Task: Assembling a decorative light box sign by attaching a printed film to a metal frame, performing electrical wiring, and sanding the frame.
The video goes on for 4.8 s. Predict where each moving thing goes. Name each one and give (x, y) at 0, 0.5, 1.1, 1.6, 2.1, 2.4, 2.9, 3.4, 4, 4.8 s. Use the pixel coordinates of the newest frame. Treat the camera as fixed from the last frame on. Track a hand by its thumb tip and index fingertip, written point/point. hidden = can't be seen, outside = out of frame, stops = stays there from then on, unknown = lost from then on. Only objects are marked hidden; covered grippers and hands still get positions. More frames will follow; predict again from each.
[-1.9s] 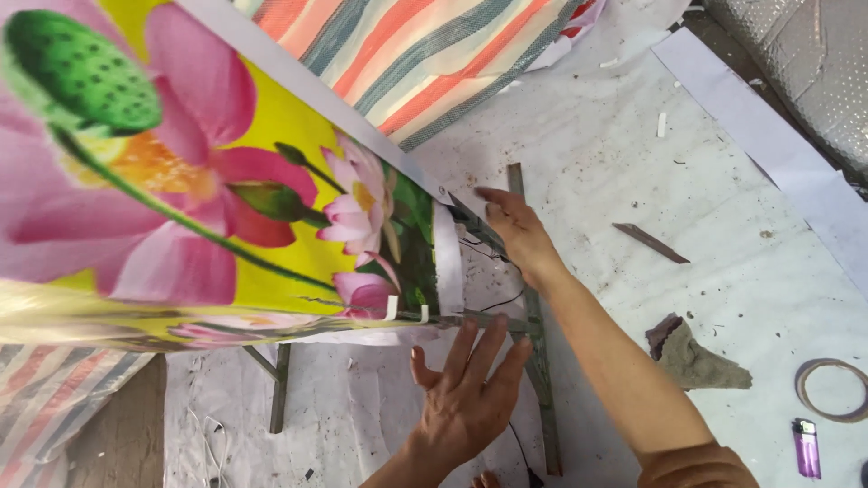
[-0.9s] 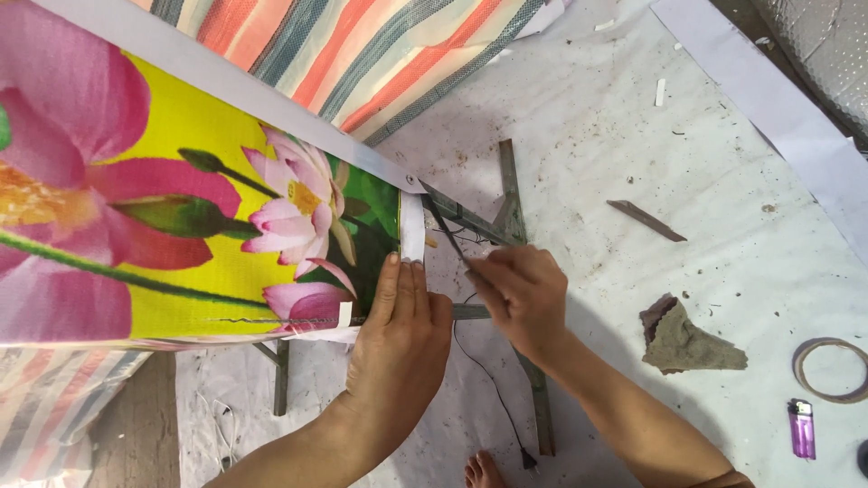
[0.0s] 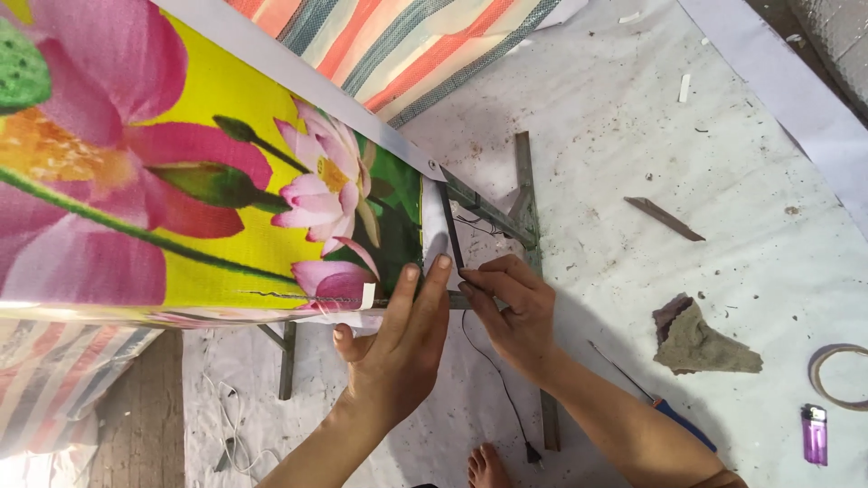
black tape strip: (452, 230) (471, 215) (514, 139) (683, 129) (566, 244) (541, 339) (489, 392) (488, 389) (477, 385) (460, 328)
left hand: (438, 304)/(438, 276) (438, 315)/(440, 303) (441, 321)/(443, 298) (457, 332)/(459, 309) (548, 315)/(545, 286) (547, 365)/(520, 357) (472, 388)/(468, 390) (504, 399)/(464, 402) (460, 392)/(465, 381) (433, 383)/(430, 381)
right hand: (465, 288)/(464, 276) (498, 258)/(496, 252) (574, 124)/(573, 125) (671, 132)/(674, 132) (586, 243)/(580, 245) (553, 357)/(557, 352) (496, 402)/(503, 407) (506, 393)/(516, 406) (502, 418)/(480, 363) (485, 286)/(482, 287)

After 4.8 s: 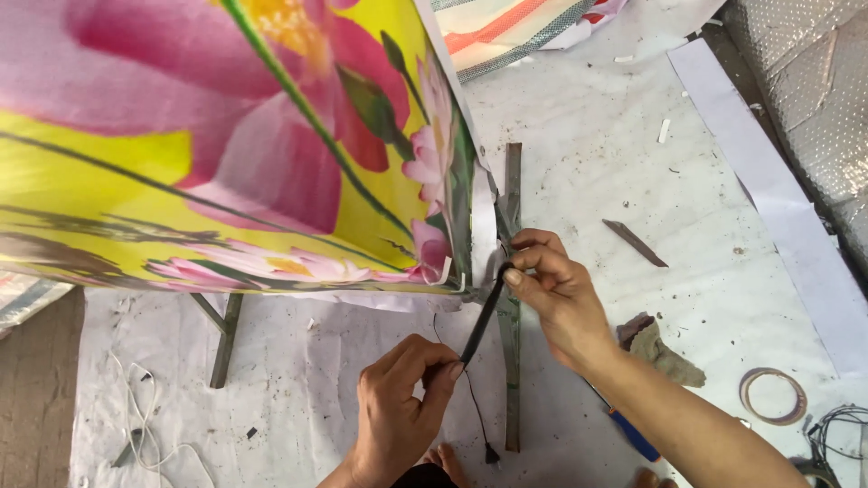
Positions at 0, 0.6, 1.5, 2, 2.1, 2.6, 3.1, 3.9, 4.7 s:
black tape strip: (483, 317) (464, 314) (448, 310) (447, 299) (446, 299) (451, 303) (465, 322) (505, 356) (488, 272)
left hand: (454, 369)/(453, 366) (436, 364)/(436, 363) (414, 336)/(414, 329) (416, 312)/(410, 309) (413, 311)/(407, 308) (400, 310)/(395, 310) (414, 351)/(409, 349) (455, 390)/(452, 381) (452, 339)/(451, 332)
right hand: (507, 279)/(505, 279) (479, 271)/(482, 273) (456, 320)/(469, 267) (450, 295)/(472, 270) (449, 294)/(470, 269) (451, 315)/(482, 274) (523, 316)/(500, 298) (559, 330)/(565, 330) (517, 216)/(523, 209)

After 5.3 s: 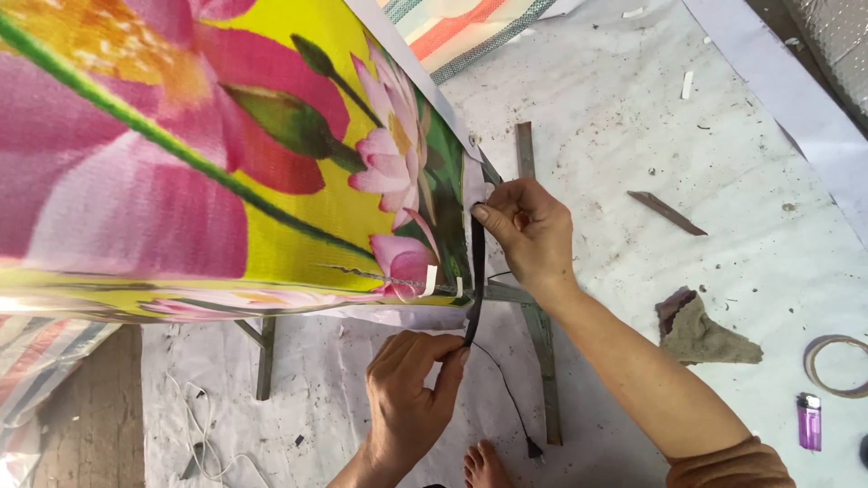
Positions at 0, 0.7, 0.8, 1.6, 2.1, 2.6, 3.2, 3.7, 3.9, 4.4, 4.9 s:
black tape strip: (477, 271) (515, 364) (529, 323) (489, 297) (508, 301) (496, 310) (513, 289) (500, 301) (506, 299) (501, 286) (480, 291)
left hand: (461, 354)/(460, 348) (465, 378)/(458, 372) (443, 358)/(432, 346) (470, 313)/(463, 299) (460, 297)/(471, 293) (464, 300)/(467, 294) (434, 311)/(440, 284) (467, 306)/(465, 282) (466, 296)/(462, 281) (472, 297)/(466, 264) (490, 354)/(514, 333)
right hand: (476, 211)/(488, 205) (515, 371)/(491, 366) (532, 355)/(501, 308) (474, 288)/(489, 317) (497, 268)/(482, 272) (477, 280)/(484, 297) (490, 292)/(502, 288) (477, 296)/(477, 295) (479, 303)/(473, 302) (510, 282)/(492, 270) (469, 297)/(474, 290)

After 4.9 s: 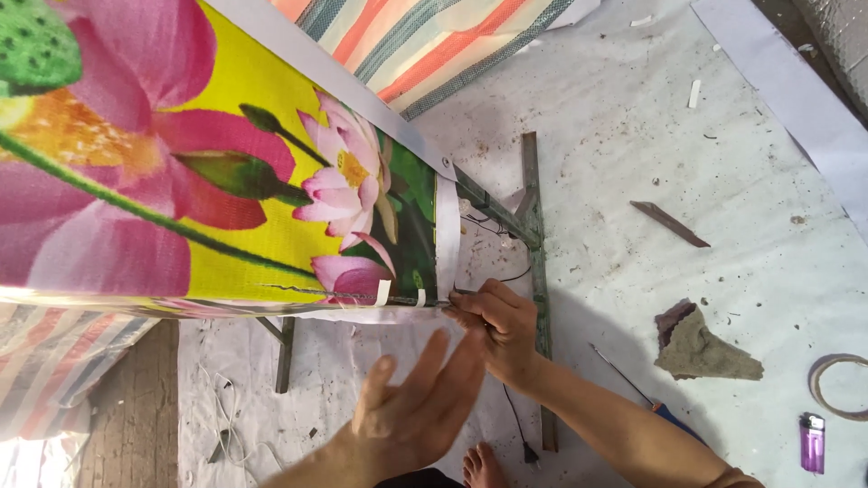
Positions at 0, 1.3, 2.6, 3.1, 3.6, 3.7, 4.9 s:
black tape strip: (458, 305) (429, 310) (437, 303) (438, 300) (463, 301) (462, 304) hidden
left hand: (458, 365)/(480, 347) (468, 327)/(465, 298) (466, 318)/(475, 288) (431, 364)/(452, 358) (433, 295)/(441, 270) (438, 298)/(444, 276) (449, 312)/(452, 281)
right hand: (448, 310)/(453, 303) (412, 311)/(421, 290) (434, 302)/(446, 288) (435, 321)/(452, 309) (441, 319)/(452, 283) (448, 304)/(453, 292) (453, 297)/(459, 297)

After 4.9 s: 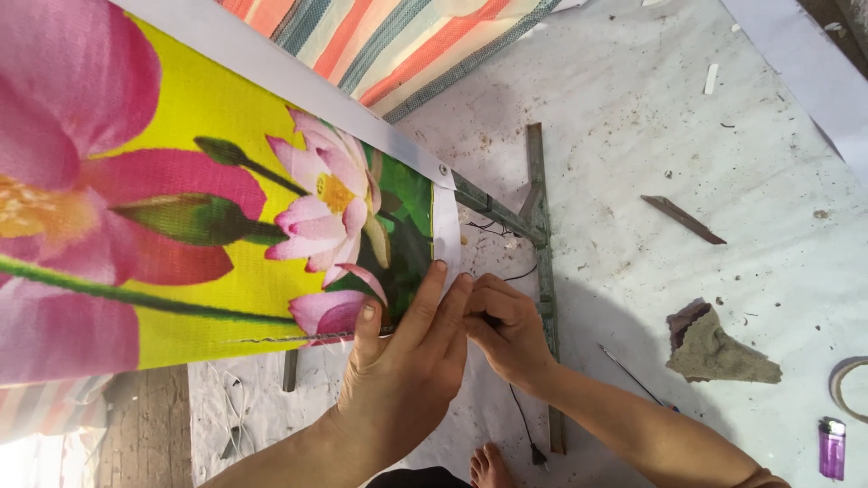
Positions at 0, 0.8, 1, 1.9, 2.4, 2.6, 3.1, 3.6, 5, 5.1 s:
black tape strip: hidden hidden hidden (482, 330) (485, 298) (489, 293) hidden hidden hidden hidden
flat metal blade: (684, 220) (684, 220) (684, 220) (684, 220) (684, 220) (684, 220) (684, 220) (684, 220) (536, 196) (517, 196)
worn gray sandpaper piece: (716, 350) (716, 350) (716, 350) (716, 350) (716, 350) (716, 350) (716, 350) (716, 350) (661, 312) (576, 339)
left hand: (446, 341)/(450, 307) (435, 336)/(441, 312) (436, 340)/(444, 311) (441, 339)/(443, 319) (451, 318)/(356, 338) (449, 300)/(341, 334) (435, 334)/(381, 362) (432, 330)/(373, 353) (621, 336)/(608, 318) (574, 354)/(559, 340)
right hand: (452, 320)/(458, 321) (459, 327)/(454, 325) (453, 327)/(453, 326) (461, 336)/(466, 328) (448, 320)/(462, 306) (451, 318)/(464, 301) (613, 255)/(594, 239) (712, 242)/(694, 212) (516, 248)/(510, 204) (500, 249)/(494, 206)

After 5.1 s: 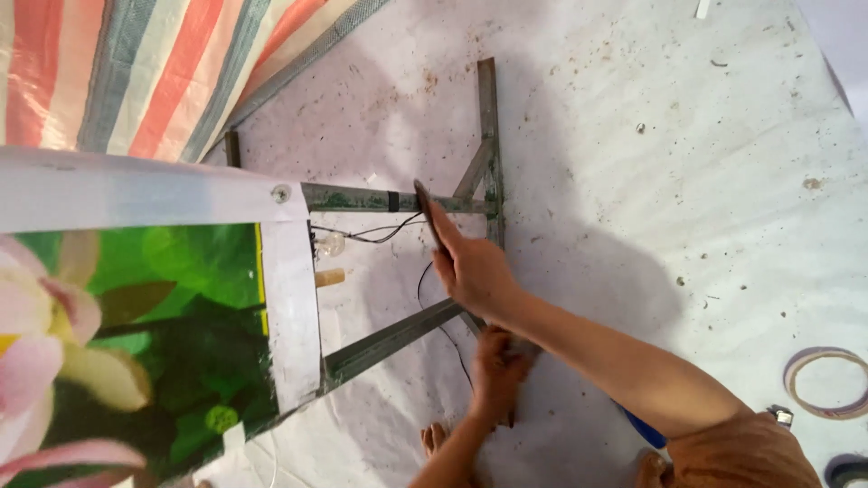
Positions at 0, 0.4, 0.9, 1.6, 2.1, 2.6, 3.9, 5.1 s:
flat metal blade: (429, 213) (424, 216) (424, 211) (485, 200) (493, 167) (495, 155) (494, 212) (446, 217)
worn gray sandpaper piece: (522, 350) (374, 255) (424, 180) (466, 184) (466, 168) (457, 186) (456, 196) (409, 177)
left hand: (529, 351)/(514, 336) (355, 284)/(345, 263) (417, 223)/(422, 206) (452, 221)/(457, 188) (476, 224)/(464, 194) (469, 228)/(449, 217) (462, 243)/(451, 251) (377, 200)/(390, 176)
right hand: (437, 250)/(429, 198) (434, 235)/(437, 186) (432, 243)/(443, 191) (485, 242)/(488, 201) (500, 203)/(497, 175) (500, 199)/(497, 170) (492, 249)/(495, 216) (447, 247)/(447, 198)

